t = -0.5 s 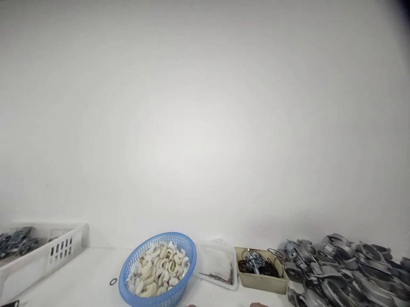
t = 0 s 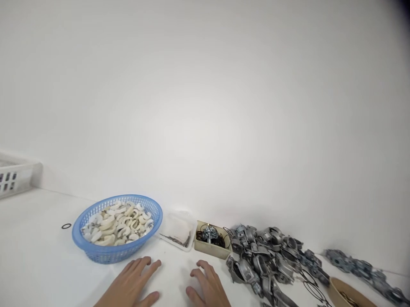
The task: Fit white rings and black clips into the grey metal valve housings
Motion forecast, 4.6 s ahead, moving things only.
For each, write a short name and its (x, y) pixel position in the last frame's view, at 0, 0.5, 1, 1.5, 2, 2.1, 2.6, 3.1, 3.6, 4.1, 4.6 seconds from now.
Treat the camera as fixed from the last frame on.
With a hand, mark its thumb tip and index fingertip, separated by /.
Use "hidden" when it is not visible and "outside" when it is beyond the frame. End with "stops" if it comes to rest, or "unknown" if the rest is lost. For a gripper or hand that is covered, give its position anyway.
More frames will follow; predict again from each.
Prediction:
white plastic tray of metal pins: (177, 230) (177, 230) (177, 230) (177, 230) (177, 230) (177, 230) (177, 230) (177, 230) (177, 226) (179, 221) (181, 217)
left hand: (152, 292)/(160, 264) (155, 295)/(155, 278) (154, 290)/(153, 274) (154, 289)/(151, 277) (154, 289)/(151, 278) (153, 289)/(150, 280) (165, 250)/(163, 252) (173, 231)/(173, 234) (170, 229)/(168, 230) (173, 224)/(171, 226) (173, 219)/(172, 222)
right hand: (192, 292)/(191, 279) (193, 290)/(192, 281) (191, 286)/(192, 279) (192, 286)/(192, 285) (191, 285)/(190, 280) (192, 286)/(191, 284) (192, 282)/(191, 283) (193, 280)/(193, 286) (192, 282)/(191, 287) stops

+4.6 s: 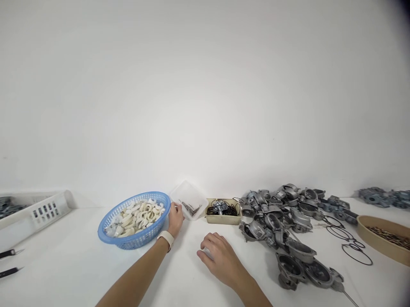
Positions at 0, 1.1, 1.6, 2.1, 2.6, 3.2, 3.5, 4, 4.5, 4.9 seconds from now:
white plastic tray of metal pins: (189, 200) (190, 198) (193, 200) (182, 242) (173, 244) (172, 245) (176, 249) (182, 265) (161, 244) (138, 220)
left hand: (182, 203)/(183, 206) (184, 199)/(184, 202) (183, 199)/(184, 205) (167, 243)/(165, 250) (162, 245)/(161, 252) (161, 247)/(160, 254) (165, 251)/(164, 257) (167, 260)/(165, 267) (150, 243)/(147, 254) (128, 224)/(125, 234)
right hand: (202, 250)/(202, 253) (217, 242)/(212, 244) (219, 245)/(213, 245) (220, 248)/(216, 256) (191, 245)/(190, 242) (212, 279)/(210, 283) (201, 264)/(206, 272) (213, 229)/(214, 227) (204, 244)/(201, 239) (201, 236)/(199, 234)

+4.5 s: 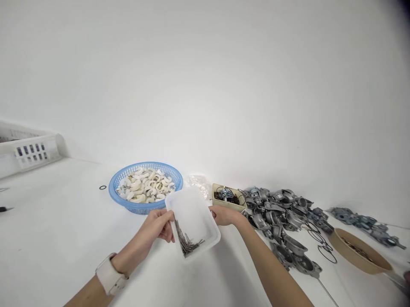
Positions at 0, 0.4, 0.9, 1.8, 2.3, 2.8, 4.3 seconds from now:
white plastic tray of metal pins: (192, 222) (167, 193) (166, 193) (195, 223) (203, 240) (203, 240) (200, 232)
left hand: (175, 217)/(171, 226) (152, 193)/(150, 204) (150, 193)/(149, 200) (179, 219)/(181, 224) (186, 231)/(186, 234) (186, 232)/(187, 234) (187, 226)/(187, 230)
right hand: (213, 224)/(209, 219) (210, 216)/(207, 214) (203, 211)/(200, 212) (214, 229)/(213, 229) (202, 226)/(192, 223) (202, 230)/(193, 228) (202, 232)/(191, 230)

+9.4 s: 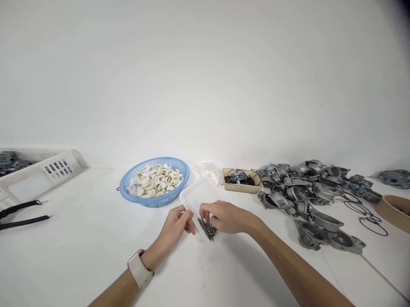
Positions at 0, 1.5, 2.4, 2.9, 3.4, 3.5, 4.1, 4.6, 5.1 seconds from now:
white plastic tray of metal pins: (206, 210) (206, 210) (207, 211) (205, 210) (205, 209) (205, 209) (210, 209) (211, 184) (207, 181)
left hand: (194, 212)/(197, 215) (194, 214)/(196, 218) (195, 213)/(196, 217) (195, 213)/(194, 219) (194, 213)/(194, 219) (195, 213)/(195, 219) (197, 209)/(195, 216) (201, 184)/(200, 190) (195, 179)/(196, 185)
right hand: (216, 218)/(206, 222) (215, 220)/(203, 222) (214, 222)/(202, 222) (218, 245)/(216, 235) (216, 239)/(211, 233) (217, 232)/(211, 229) (254, 179)/(253, 184) (309, 169)/(299, 175) (334, 171)/(318, 176)

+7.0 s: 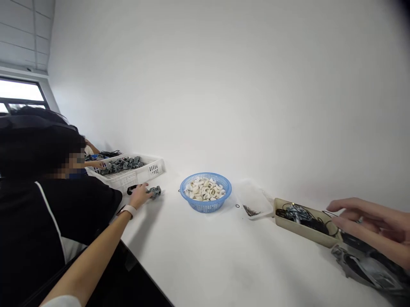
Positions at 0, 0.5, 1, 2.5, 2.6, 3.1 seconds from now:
grey metal valve housing: hidden (143, 193) (184, 184) (237, 237) (233, 238) (232, 233)

